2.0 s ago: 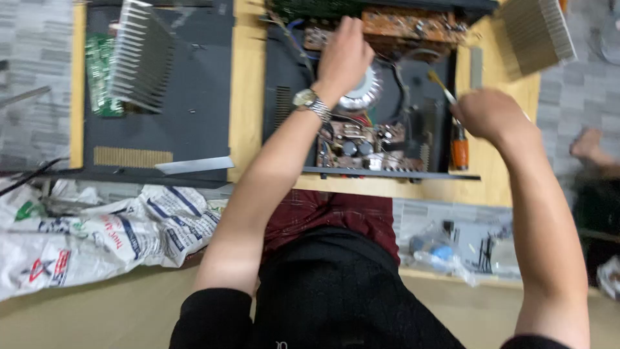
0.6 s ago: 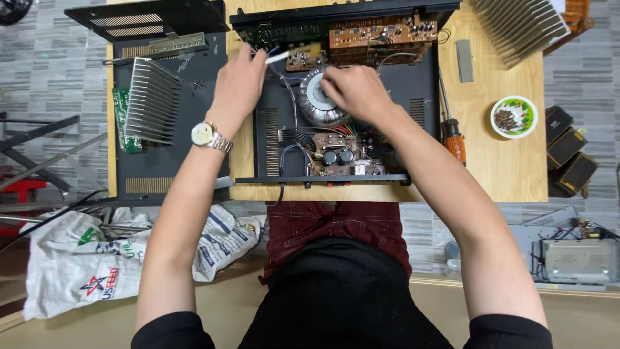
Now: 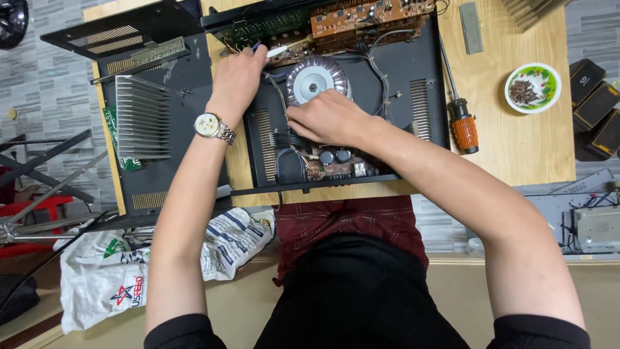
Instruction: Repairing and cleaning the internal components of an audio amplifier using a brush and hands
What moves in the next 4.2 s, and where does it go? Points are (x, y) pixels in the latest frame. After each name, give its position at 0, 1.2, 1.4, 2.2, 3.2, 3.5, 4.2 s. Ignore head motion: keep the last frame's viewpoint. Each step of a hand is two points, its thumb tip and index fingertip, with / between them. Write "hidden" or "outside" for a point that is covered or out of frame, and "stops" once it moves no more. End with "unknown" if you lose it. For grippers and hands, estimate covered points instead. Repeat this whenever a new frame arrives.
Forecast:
small white-handled brush with yellow bristles: (278, 50) (313, 55) (302, 55) (315, 49) (309, 51) (306, 54) (299, 52)
left hand: (265, 59)/(259, 55) (302, 58)/(298, 52) (297, 59)/(291, 43) (315, 51)/(303, 52) (288, 58)/(293, 52) (280, 62)/(283, 62) (274, 59)/(275, 61)

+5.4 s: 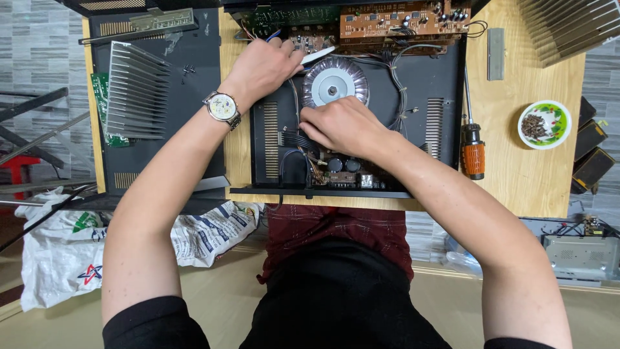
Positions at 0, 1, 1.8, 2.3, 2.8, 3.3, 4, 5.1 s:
small white-handled brush with yellow bristles: (316, 56) (294, 53) (253, 54) (258, 65) (229, 88) (269, 73) (271, 74) (272, 85)
left hand: (302, 67)/(292, 58) (276, 56)/(253, 81) (235, 59)/(224, 82) (246, 73)/(226, 105) (217, 102)/(207, 132) (264, 86)/(258, 110) (251, 96)/(251, 100) (247, 109)/(261, 78)

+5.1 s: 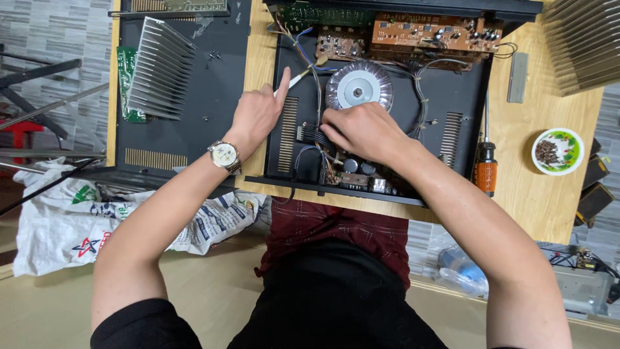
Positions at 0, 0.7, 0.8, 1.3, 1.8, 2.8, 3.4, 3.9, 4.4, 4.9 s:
small white-handled brush with yellow bristles: (296, 80) (298, 78) (298, 74) (311, 65) (301, 68) (296, 69) (324, 111) (351, 118) (351, 115) (355, 111)
left hand: (269, 99)/(288, 71) (281, 94)/(306, 70) (281, 90)/(307, 67) (287, 84)/(301, 69) (268, 91)/(290, 62) (260, 86)/(283, 61) (323, 133)/(323, 135) (364, 336)/outside (396, 333)/(384, 336) (422, 331)/(403, 335)
right hand: (326, 124)/(332, 128) (327, 124)/(332, 128) (327, 124)/(334, 128) (326, 125)/(340, 126) (325, 124)/(341, 127) (325, 125)/(341, 127) (326, 133)/(312, 106) (331, 108)/(336, 111) (334, 104)/(337, 108) (338, 101)/(341, 105)

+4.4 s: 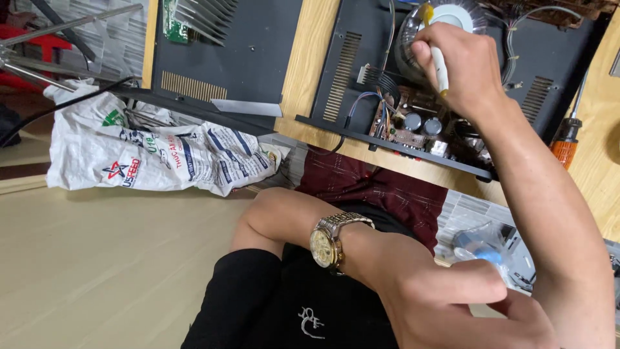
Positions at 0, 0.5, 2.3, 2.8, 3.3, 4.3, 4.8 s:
small white-handled brush with yellow bristles: (437, 58) (443, 54) hidden hidden hidden outside outside
left hand: (489, 306)/(466, 305) (495, 306)/(466, 306) outside outside outside outside outside

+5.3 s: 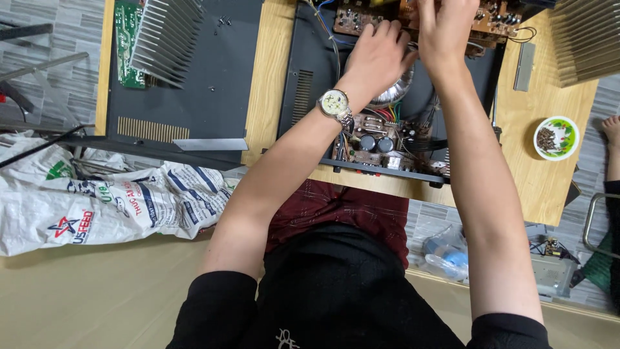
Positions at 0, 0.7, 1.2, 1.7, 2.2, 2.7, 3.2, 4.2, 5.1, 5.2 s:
small white-handled brush with yellow bristles: (386, 2) outside outside outside outside outside outside outside outside outside
left hand: (419, 51)/(402, 36) (419, 51)/(403, 40) (409, 56)/(402, 45) (401, 56)/(401, 53) (404, 58)/(400, 49) (410, 49)/(404, 40) (416, 47)/(404, 44) stops
right hand: outside/(426, 4) outside outside outside outside outside outside outside outside outside

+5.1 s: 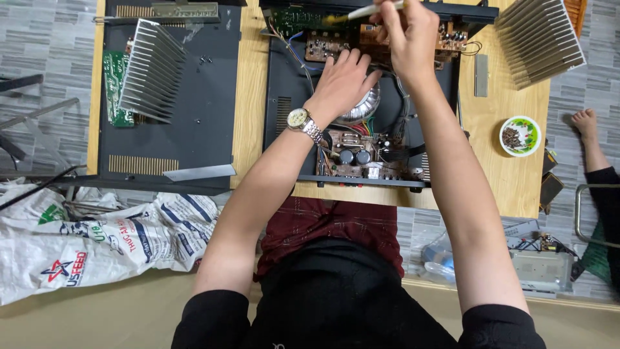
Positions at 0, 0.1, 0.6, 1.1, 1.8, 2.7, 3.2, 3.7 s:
small white-handled brush with yellow bristles: (364, 12) (363, 20) (356, 14) (348, 13) (342, 29) (326, 21) (316, 16) (318, 17)
right hand: (386, 3)/(379, 8) (381, 7)/(373, 9) (379, 7)/(371, 17) (372, 12)/(361, 9) (351, 20)/(345, 17) (340, 9)/(332, 19) (334, 16)/(324, 17) (343, 15)/(333, 17)

